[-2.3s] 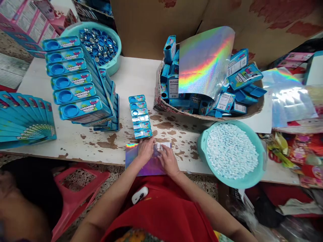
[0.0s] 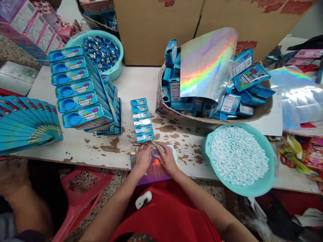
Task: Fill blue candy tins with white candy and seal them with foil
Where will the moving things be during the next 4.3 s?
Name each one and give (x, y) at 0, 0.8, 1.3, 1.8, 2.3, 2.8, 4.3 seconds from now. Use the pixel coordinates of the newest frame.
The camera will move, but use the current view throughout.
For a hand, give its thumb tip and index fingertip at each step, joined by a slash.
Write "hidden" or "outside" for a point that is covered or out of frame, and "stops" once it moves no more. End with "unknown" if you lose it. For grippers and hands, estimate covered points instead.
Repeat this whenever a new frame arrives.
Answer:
foil seal strip: hidden (149, 135) (135, 109) (139, 109) stops
left hand: (151, 149)/(152, 149) (146, 137)/(146, 140) (128, 108)/(130, 107) (128, 130)/(130, 123) (145, 147)/(138, 145) (148, 150)/(145, 150) (128, 107)/(131, 104)
right hand: (156, 156)/(157, 147) (153, 131)/(155, 133) (139, 106)/(141, 107) (149, 113)/(149, 109) (154, 155)/(158, 145) (153, 158)/(158, 146) (140, 104)/(141, 106)

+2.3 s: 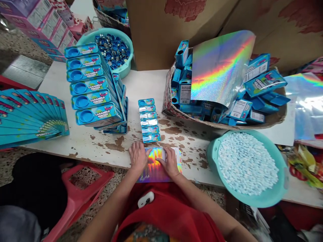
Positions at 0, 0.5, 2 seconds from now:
left hand: (150, 148)/(143, 146) (153, 151)/(150, 151) (137, 107)/(140, 104)
right hand: (159, 157)/(163, 147) (158, 160)/(164, 148) (149, 105)/(150, 106)

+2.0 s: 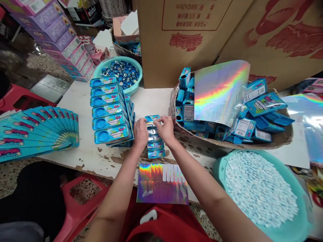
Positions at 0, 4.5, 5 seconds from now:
tall stack of blue candy tins: (111, 112) hidden (168, 136)

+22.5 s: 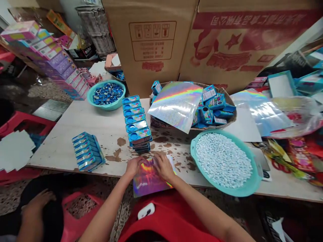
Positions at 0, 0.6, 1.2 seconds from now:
small holographic foil sticker sheet: (153, 175) (157, 172) (151, 167)
left hand: (144, 159)/(146, 160) (146, 156)/(147, 158) (154, 165)/(153, 167)
right hand: (156, 164)/(155, 154) (159, 166)/(158, 166) (158, 164)/(162, 167)

